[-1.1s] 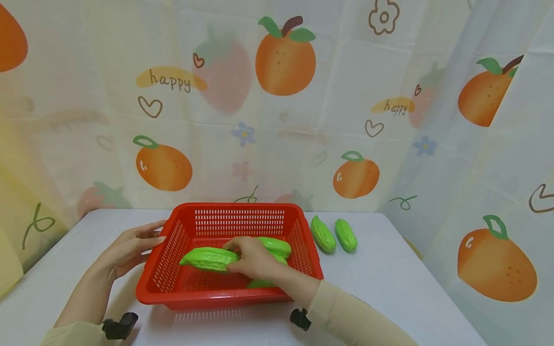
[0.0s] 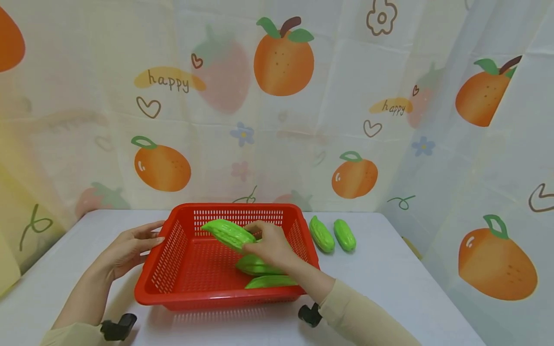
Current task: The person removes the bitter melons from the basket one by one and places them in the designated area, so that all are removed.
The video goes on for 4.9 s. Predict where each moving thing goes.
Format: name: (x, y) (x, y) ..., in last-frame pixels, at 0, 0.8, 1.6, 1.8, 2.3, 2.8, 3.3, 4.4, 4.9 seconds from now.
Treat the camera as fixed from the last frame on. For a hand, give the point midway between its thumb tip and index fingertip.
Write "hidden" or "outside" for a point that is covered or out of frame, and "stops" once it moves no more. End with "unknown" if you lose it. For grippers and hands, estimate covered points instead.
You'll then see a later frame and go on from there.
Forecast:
green bitter melon: (231, 235) (262, 213) (293, 201) (303, 199) (322, 202) (338, 206) (351, 213) (370, 234) (367, 234)
right hand: (238, 238) (267, 217) (298, 205) (306, 204) (325, 207) (340, 211) (353, 218) (371, 237) (369, 238)

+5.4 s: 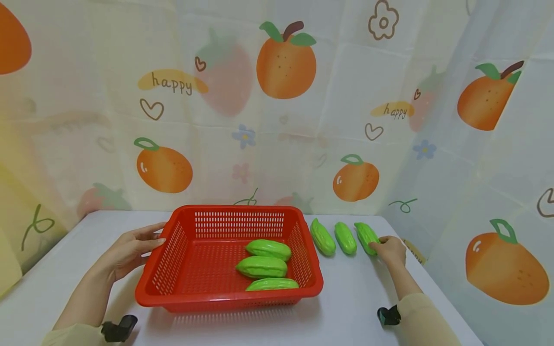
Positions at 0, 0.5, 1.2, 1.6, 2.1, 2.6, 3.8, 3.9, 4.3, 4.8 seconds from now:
right hand: (369, 242) (369, 241) (370, 241) (371, 236) (368, 225) (348, 208) (292, 185) (287, 184) (270, 186) (258, 193)

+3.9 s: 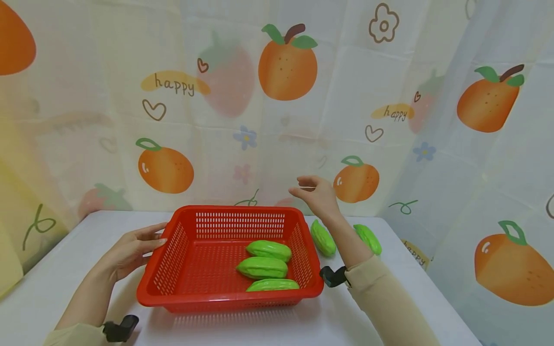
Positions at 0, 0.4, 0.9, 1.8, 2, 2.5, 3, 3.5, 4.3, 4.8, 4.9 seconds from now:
right hand: (288, 185) (271, 186) (259, 194) (257, 218) (258, 223) (260, 232) (261, 241) (263, 247) (264, 247) (261, 240) (261, 239)

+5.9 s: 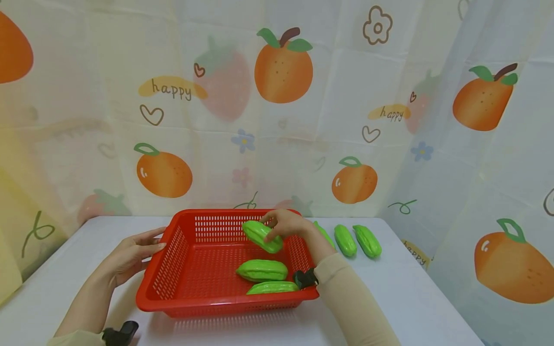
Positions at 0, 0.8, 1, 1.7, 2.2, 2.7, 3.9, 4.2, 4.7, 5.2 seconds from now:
green bitter melon: (262, 236) (267, 224) (271, 221) (287, 212) (303, 214) (315, 219) (333, 247) (337, 256) (340, 267) (343, 275)
right hand: (257, 232) (262, 220) (265, 216) (282, 207) (299, 208) (310, 212) (328, 243) (331, 251) (335, 261) (337, 269)

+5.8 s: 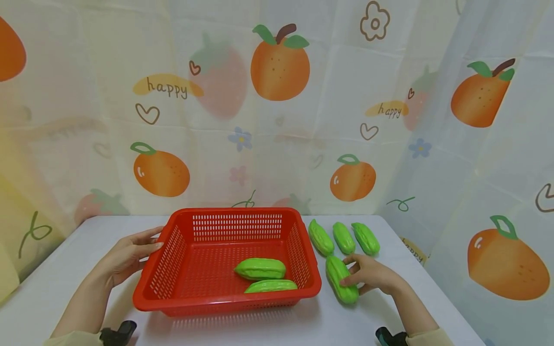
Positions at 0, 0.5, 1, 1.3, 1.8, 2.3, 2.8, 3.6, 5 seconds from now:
right hand: (336, 273) (337, 274) (337, 274) (337, 274) (337, 270) (336, 256) (326, 242) (304, 219) (255, 215)

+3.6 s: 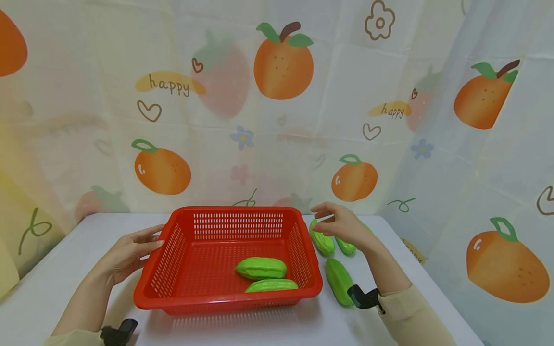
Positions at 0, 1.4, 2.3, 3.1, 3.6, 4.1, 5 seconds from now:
right hand: (306, 218) (256, 214) (249, 236) (254, 254) (257, 261) stops

